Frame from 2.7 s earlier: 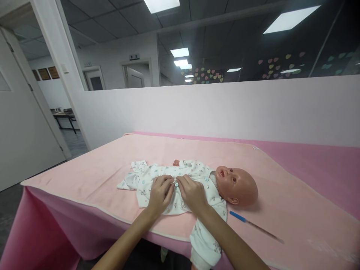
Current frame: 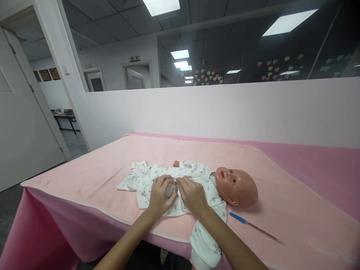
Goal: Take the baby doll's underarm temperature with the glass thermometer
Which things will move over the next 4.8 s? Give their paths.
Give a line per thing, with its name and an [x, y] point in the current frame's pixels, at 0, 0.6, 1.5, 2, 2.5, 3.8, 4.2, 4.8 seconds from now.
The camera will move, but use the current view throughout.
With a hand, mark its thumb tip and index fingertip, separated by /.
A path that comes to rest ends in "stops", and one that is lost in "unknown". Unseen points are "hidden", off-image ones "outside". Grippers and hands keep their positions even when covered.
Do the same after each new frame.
white patterned baby shirt: [178, 191] [178, 190] [178, 191] [178, 190] [178, 190] [193, 220] stops
right hand: [180, 183]/[177, 183] [179, 183]/[177, 183] [180, 183]/[177, 183] [181, 182]/[177, 181] [181, 181]/[177, 181] [261, 228]/[256, 221] [260, 229]/[257, 223] [261, 230]/[258, 229]

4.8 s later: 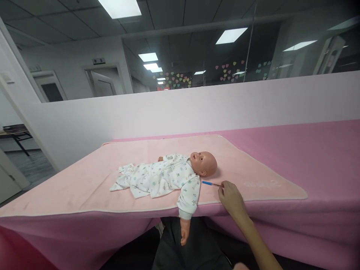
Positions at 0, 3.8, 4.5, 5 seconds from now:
glass thermometer with blue end: [217, 185] [211, 178] [204, 172] [196, 173]
left hand: [203, 154]/[205, 166] [166, 184]/[161, 164] [185, 170]/[187, 165] [184, 170]/[187, 166]
right hand: [223, 188]/[222, 188] [209, 176]/[213, 184] [205, 152]/[202, 161] [203, 148]/[200, 160]

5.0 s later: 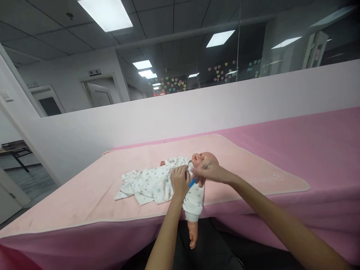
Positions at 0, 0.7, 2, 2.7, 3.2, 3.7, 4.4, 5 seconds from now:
glass thermometer with blue end: [199, 175] [194, 169] [215, 148] [191, 177] hidden hidden [195, 170] [209, 140]
right hand: [203, 150]/[201, 163] [197, 151]/[196, 155] [203, 149]/[200, 156] [192, 147]/[189, 155] unknown

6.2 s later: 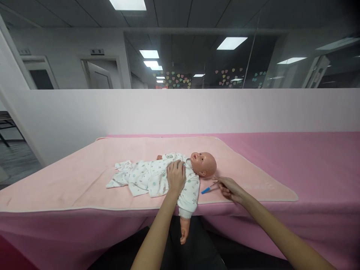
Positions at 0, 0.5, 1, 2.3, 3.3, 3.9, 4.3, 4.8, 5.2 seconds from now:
left hand: [184, 167]/[185, 163] [183, 167]/[183, 165] [180, 166]/[180, 165] [183, 166]/[182, 166] [182, 166]/[181, 164] [182, 166]/[181, 168] [179, 166]/[179, 163] [172, 168]/[174, 167] [172, 167]/[174, 167]
right hand: [214, 176]/[214, 181] [185, 168]/[183, 162] [185, 167]/[182, 165] [187, 166]/[185, 166] [187, 166]/[185, 165] [186, 166]/[185, 165] [190, 165]/[188, 163] [189, 165]/[187, 163] [177, 171]/[174, 166]

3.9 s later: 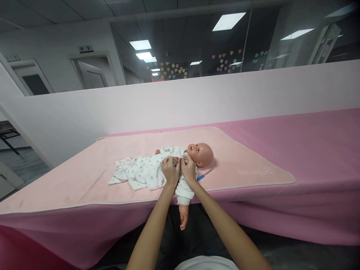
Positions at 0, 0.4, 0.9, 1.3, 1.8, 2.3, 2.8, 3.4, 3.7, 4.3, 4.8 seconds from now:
left hand: [178, 160]/[177, 161] [175, 159]/[175, 156] [169, 162]/[171, 161] [169, 161]/[171, 160] [170, 163]/[172, 161] [172, 162]/[173, 162] [168, 162]/[171, 162] [158, 168]/[162, 168] [158, 166]/[162, 164] stops
right hand: [183, 159]/[181, 158] [186, 158]/[184, 156] [185, 158]/[183, 156] [174, 164]/[171, 160] [175, 164]/[174, 163] [175, 164]/[174, 166] [176, 163]/[175, 164] [165, 171]/[162, 166] [164, 168]/[163, 170] [164, 167]/[165, 172] [165, 166]/[166, 172]

